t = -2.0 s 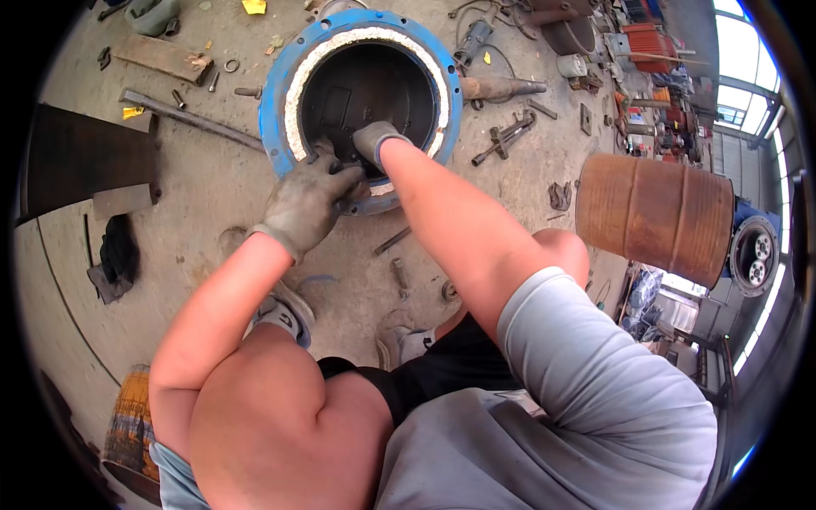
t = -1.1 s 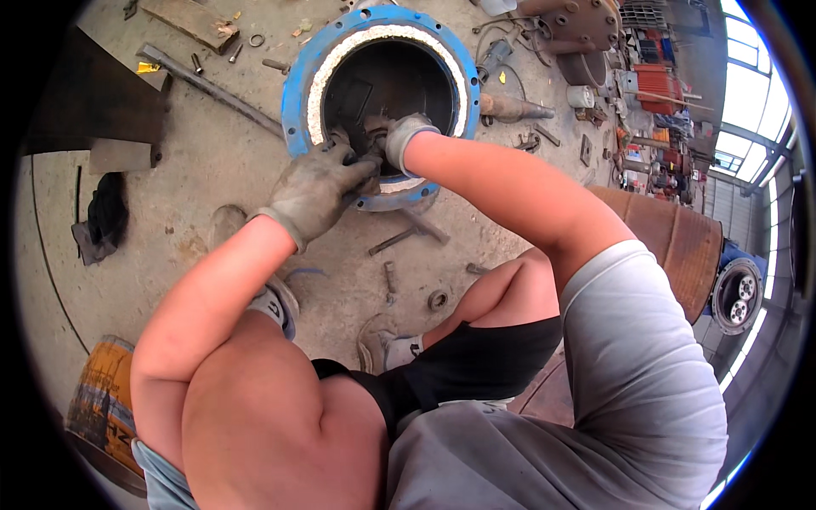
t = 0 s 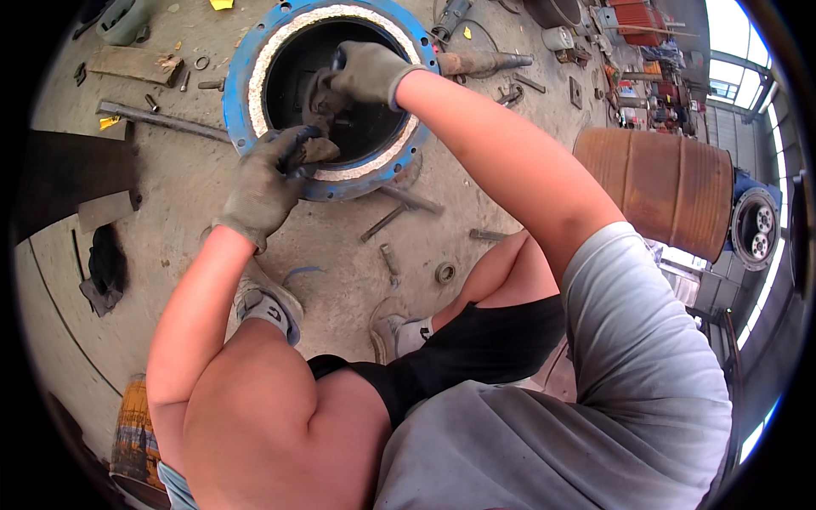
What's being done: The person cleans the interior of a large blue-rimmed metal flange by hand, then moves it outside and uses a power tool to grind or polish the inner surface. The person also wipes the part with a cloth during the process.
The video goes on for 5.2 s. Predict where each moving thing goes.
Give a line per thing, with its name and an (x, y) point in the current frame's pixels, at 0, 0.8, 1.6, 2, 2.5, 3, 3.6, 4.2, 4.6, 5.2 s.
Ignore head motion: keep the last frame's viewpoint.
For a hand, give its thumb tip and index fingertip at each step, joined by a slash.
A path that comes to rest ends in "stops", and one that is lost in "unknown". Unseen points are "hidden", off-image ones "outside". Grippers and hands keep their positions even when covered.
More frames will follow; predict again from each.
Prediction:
dirty brown cloth rag: (319, 115) (333, 151) (330, 149) (333, 159) (328, 155) (321, 82) (306, 91) (334, 148) (313, 46) (293, 143)
left hand: (308, 169)/(314, 130) (314, 185)/(326, 143) (321, 175)/(327, 143) (319, 175)/(329, 142) (321, 170)/(327, 139) (312, 101)/(312, 69) (130, 131)/(129, 103) (167, 190)/(168, 166) (174, 191)/(178, 168) (203, 190)/(207, 170)
right hand: (337, 85)/(344, 80) (365, 143)/(356, 131) (347, 138)/(345, 136) (357, 134)/(360, 129) (352, 138)/(351, 136) (353, 55)/(357, 64) (312, 87)/(339, 52) (343, 152)/(328, 146) (305, 62)/(311, 56) (280, 130)/(283, 136)

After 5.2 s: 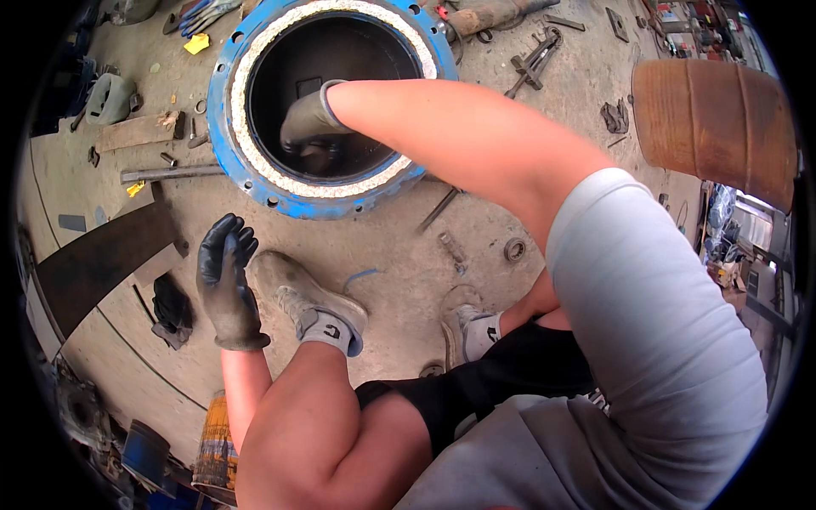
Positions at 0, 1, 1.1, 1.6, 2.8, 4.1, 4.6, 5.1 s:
dirty brown cloth rag: (314, 158) (328, 105) (311, 97) (323, 121) (341, 119) (310, 96) (317, 92) (310, 97)
left hand: (227, 240)/(229, 217) (218, 247)/(220, 225) (217, 252)/(218, 229) (213, 251)/(216, 230) (213, 257)/(213, 236) (216, 242)/(218, 219) (211, 248)/(214, 225) (215, 238)/(218, 215)
right hand: (295, 150)/(302, 154) (344, 107)/(339, 89) (323, 99)/(320, 82) (333, 124)/(324, 118) (339, 119)/(330, 108) (313, 99)/(314, 89) (320, 102)/(322, 87) (312, 98)/(316, 90)

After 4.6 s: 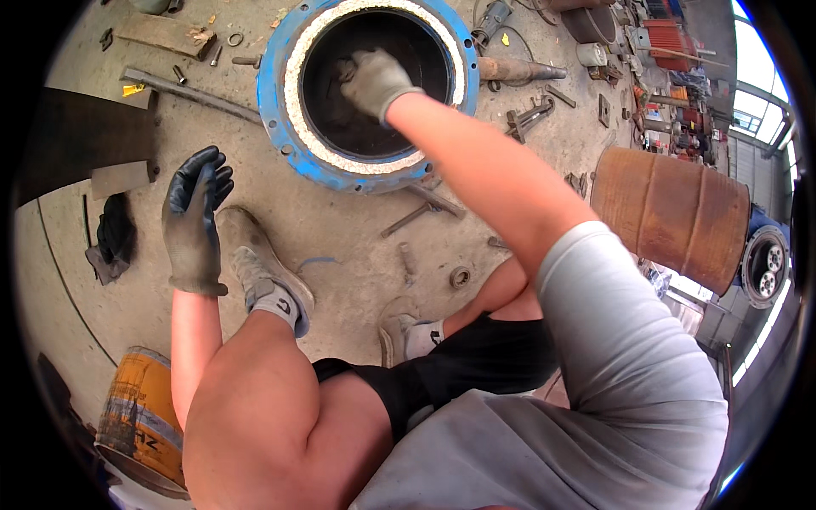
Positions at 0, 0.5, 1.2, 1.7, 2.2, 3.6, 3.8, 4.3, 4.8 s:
dirty brown cloth rag: (344, 74) (337, 76) (355, 110) (366, 59) (359, 98) (350, 97) (356, 87) (354, 110) (387, 110)
left hand: (202, 172)/(210, 152) (211, 164)/(219, 144) (200, 169)/(208, 149) (195, 173)/(203, 153) (193, 172)/(200, 152) (178, 187)/(183, 165) (180, 186)/(187, 166) (183, 177)/(191, 158) (182, 178)/(190, 157)
right hand: (344, 84)/(349, 72) (341, 77)/(344, 72) (359, 112)/(349, 103) (378, 75)/(368, 48) (364, 113)/(362, 89) (340, 80)/(342, 79) (369, 86)/(371, 45) (365, 84)/(372, 47) (388, 79)/(391, 79)

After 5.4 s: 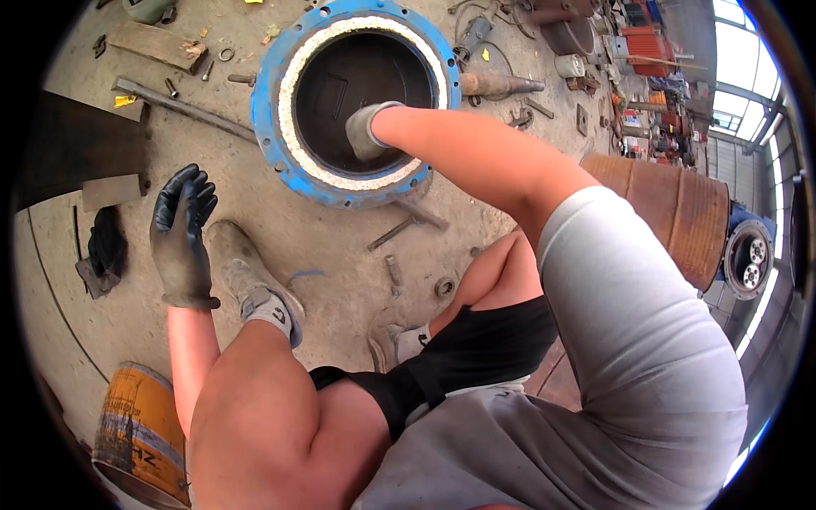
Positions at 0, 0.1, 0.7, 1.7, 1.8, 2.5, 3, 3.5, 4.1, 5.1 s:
dirty brown cloth rag: (335, 131) (328, 133) (377, 146) (314, 153) (329, 158) (305, 146) (316, 154) (321, 152) (326, 150) (292, 123)
left hand: (185, 190)/(191, 169) (184, 190)/(190, 170) (196, 181)/(202, 163) (196, 181)/(202, 163) (195, 180)/(201, 162) (201, 183)/(206, 166) (198, 186)/(203, 167) (188, 192)/(193, 173) (200, 183)/(207, 165) (212, 176)/(218, 162)
right hand: (360, 147)/(364, 141) (331, 138)/(334, 136) (377, 134)/(372, 121) (325, 154)/(316, 149) (335, 159)/(330, 153) (319, 150)/(317, 149) (334, 159)/(321, 149) (365, 160)/(360, 156) (339, 164)/(334, 157) (289, 105)/(285, 108)

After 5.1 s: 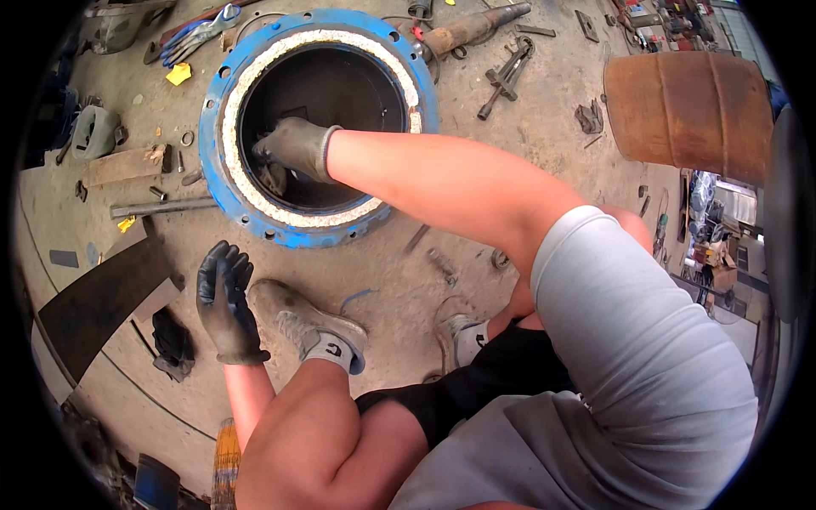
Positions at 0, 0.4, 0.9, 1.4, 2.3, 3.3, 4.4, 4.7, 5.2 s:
dirty brown cloth rag: (273, 173) (299, 191) (342, 180) (262, 149) (306, 181) (340, 78) (352, 136) (354, 155) (362, 166)
left hand: (219, 265)/(222, 245) (220, 273)/(221, 253) (214, 289)/(213, 269) (221, 282)/(222, 264) (220, 299)/(218, 279) (217, 293)/(214, 271) (211, 296)/(210, 275) (210, 301)/(209, 279) (212, 294)/(212, 272)
right hand: (259, 160)/(260, 162) (323, 202)/(333, 192) (356, 180)/(367, 170) (258, 130)/(253, 144) (289, 170)/(293, 159) (334, 79)/(318, 67) (377, 120)/(376, 116) (365, 148)/(357, 148) (370, 154)/(359, 149)

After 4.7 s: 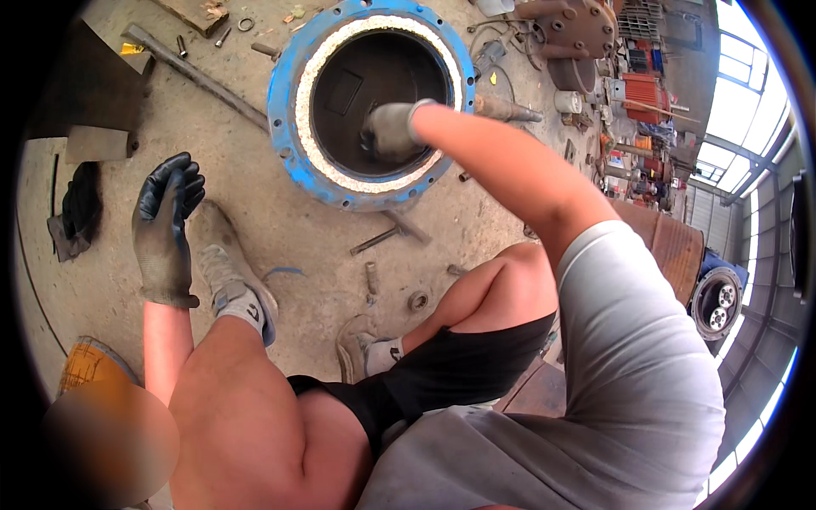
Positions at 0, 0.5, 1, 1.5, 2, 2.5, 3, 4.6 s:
dirty brown cloth rag: (370, 143) (364, 157) (367, 160) (369, 163) (372, 166) (352, 149) (330, 130) (288, 174)
left hand: (174, 178)/(183, 157) (182, 171)/(192, 152) (188, 166)/(198, 147) (174, 174)/(184, 154) (187, 171)/(197, 153) (185, 173)/(195, 156) (195, 175)/(203, 158) (310, 183)/(305, 102)
right hand: (386, 143)/(373, 139) (380, 151)/(368, 142) (402, 129)/(397, 121) (404, 128)/(405, 120) (356, 167)/(350, 160) (383, 133)/(384, 124) (322, 107)/(318, 103) (370, 106)/(282, 99)

